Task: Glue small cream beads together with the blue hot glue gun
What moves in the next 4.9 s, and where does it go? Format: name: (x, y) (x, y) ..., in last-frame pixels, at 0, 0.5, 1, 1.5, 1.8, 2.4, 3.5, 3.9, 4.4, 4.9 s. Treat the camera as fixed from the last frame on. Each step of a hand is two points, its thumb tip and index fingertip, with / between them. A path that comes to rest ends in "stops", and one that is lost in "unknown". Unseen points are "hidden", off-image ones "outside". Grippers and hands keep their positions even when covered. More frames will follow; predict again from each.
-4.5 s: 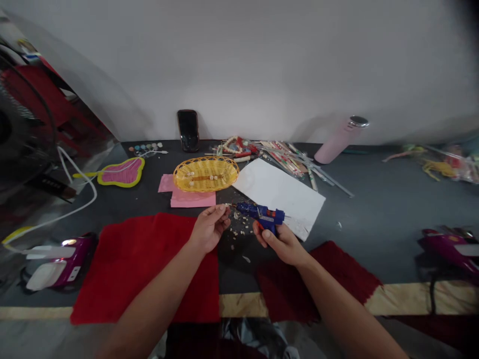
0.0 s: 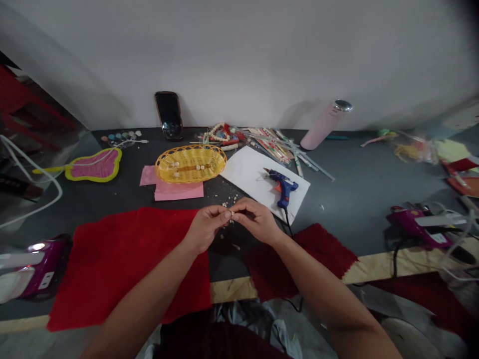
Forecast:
cream bead cluster: (231, 212) (232, 213) (232, 214) (232, 214) (232, 214) (232, 212) (207, 194) stops
left hand: (231, 213)/(230, 218) (228, 209)/(230, 218) (231, 214)/(233, 215) (232, 216)/(232, 218) (232, 215)/(232, 218) (232, 214)/(232, 216) (205, 194)/(207, 195) stops
right hand: (233, 218)/(229, 213) (234, 218)/(231, 213) (233, 221)/(229, 214) (235, 218)/(230, 215) (235, 219)/(229, 215) (236, 219)/(230, 211) (245, 202)/(243, 200) (252, 195)/(246, 203) (245, 205)/(235, 203) (239, 207)/(235, 205)

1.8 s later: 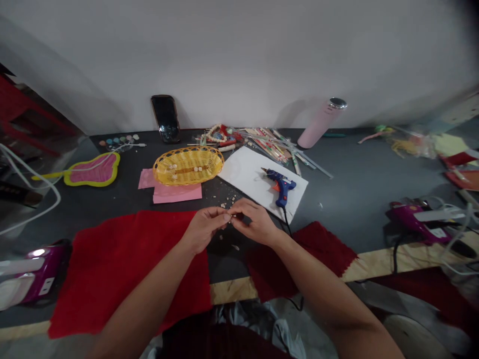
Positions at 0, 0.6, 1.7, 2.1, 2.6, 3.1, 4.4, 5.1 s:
cream bead cluster: (230, 214) (229, 213) (204, 195) (205, 195) (204, 195) (203, 193) (225, 205) (235, 202)
left hand: (230, 216)/(230, 218) (229, 215)/(230, 217) (202, 196)/(205, 196) (203, 196)/(205, 197) (202, 196)/(204, 196) (201, 195)/(203, 195) (224, 208)/(225, 207) (227, 215)/(228, 208)
right hand: (233, 219)/(227, 216) (233, 219)/(227, 212) (243, 202)/(240, 201) (249, 195)/(244, 203) (243, 205)/(233, 204) (237, 207)/(234, 206) (240, 206)/(235, 200) (241, 203)/(235, 201)

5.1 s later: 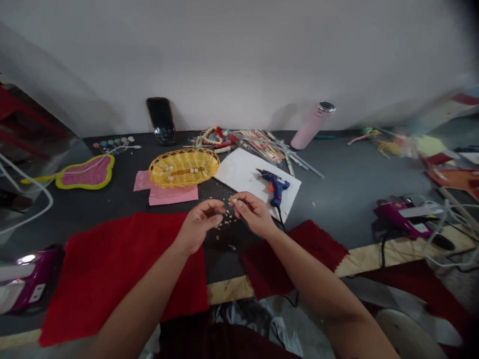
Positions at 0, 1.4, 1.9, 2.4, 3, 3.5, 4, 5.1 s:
cream bead cluster: (231, 202) (226, 211) (206, 198) (206, 199) (224, 210) (224, 210) (224, 212) (216, 207)
left hand: (222, 215)/(223, 208) (225, 213)/(227, 215) (204, 198)/(206, 199) (205, 200)/(207, 201) (225, 215)/(226, 216) (224, 214)/(224, 218) (224, 214)/(226, 215) (213, 207)/(216, 210)
right hand: (237, 203)/(231, 201) (240, 206)/(238, 213) (247, 194)/(243, 198) (262, 187)/(256, 203) (229, 214)/(222, 211) (231, 212)/(223, 208) (229, 216)/(221, 211) (272, 192)/(284, 204)

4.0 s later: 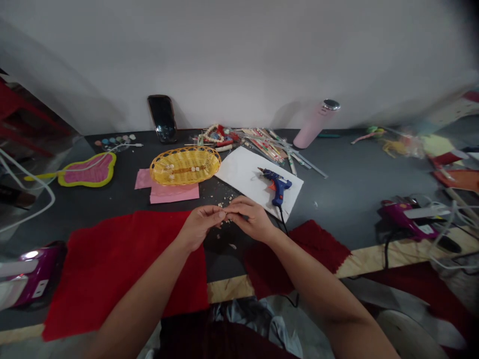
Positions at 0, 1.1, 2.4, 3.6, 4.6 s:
blue hot glue gun: (278, 182) (276, 186) (242, 200) (242, 201) (261, 184)
cream bead cluster: (225, 211) (217, 206) (203, 196) (206, 197) (208, 199)
left hand: (225, 213)/(226, 214) (214, 206)/(217, 209) (204, 199)/(203, 202) (205, 200)/(204, 205) (207, 200)/(207, 201)
right hand: (230, 215)/(222, 210) (274, 191)/(285, 203) (250, 213)/(239, 219) (246, 215)/(242, 222) (273, 185)/(253, 189)

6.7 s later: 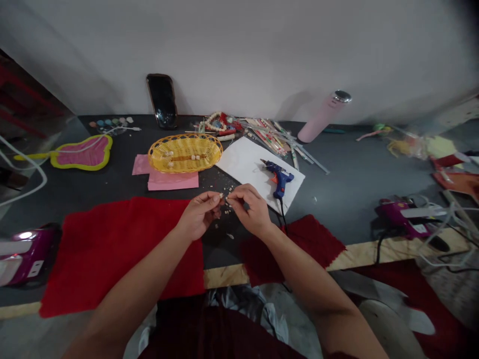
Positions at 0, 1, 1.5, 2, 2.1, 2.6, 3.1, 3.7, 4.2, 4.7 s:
cream bead cluster: (222, 195) (223, 198) (224, 200) (224, 203) (225, 203) (226, 204) (221, 197) (219, 195) (221, 196) (206, 185)
left hand: (220, 197)/(220, 198) (222, 201)/(222, 203) (222, 201)/(221, 204) (224, 203)/(222, 207) (223, 202)/(223, 207) (223, 204)/(225, 207) (219, 197)/(222, 201) (215, 195)/(219, 197) (218, 195)/(221, 198) (204, 185)/(206, 188)
right hand: (231, 200)/(228, 200) (231, 202)/(227, 201) (230, 204)/(228, 199) (227, 207)/(225, 202) (228, 207)/(225, 203) (229, 208)/(224, 202) (237, 198)/(232, 194) (237, 196)/(232, 191) (244, 192)/(242, 201) (257, 180)/(249, 183)

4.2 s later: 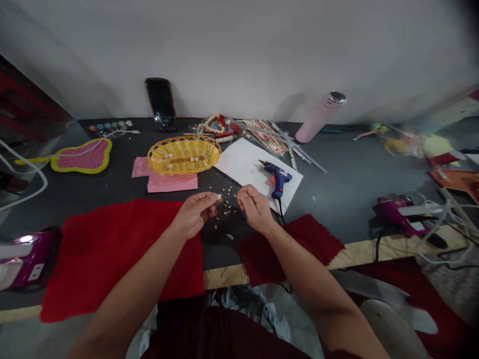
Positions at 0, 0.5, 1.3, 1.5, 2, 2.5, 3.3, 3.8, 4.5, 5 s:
cream bead cluster: (219, 196) (205, 186) (223, 200) (225, 202) (205, 188) (193, 180) (195, 181) (195, 181) (198, 183) (200, 184)
left hand: (217, 196)/(219, 199) (202, 187)/(204, 189) (221, 199)/(224, 203) (223, 201)/(225, 204) (204, 188)/(206, 190) (191, 182)/(193, 181) (192, 183)/(194, 183) (194, 183)/(195, 183) (196, 184)/(197, 185) (198, 185)/(199, 187)
right hand: (243, 193)/(240, 202) (254, 181)/(247, 184) (232, 201)/(222, 195) (230, 203)/(223, 202) (261, 181)/(262, 183) (298, 170)/(287, 188) (254, 181)/(253, 174) (244, 189)/(239, 180) (229, 201)/(226, 200) (233, 202)/(228, 204)

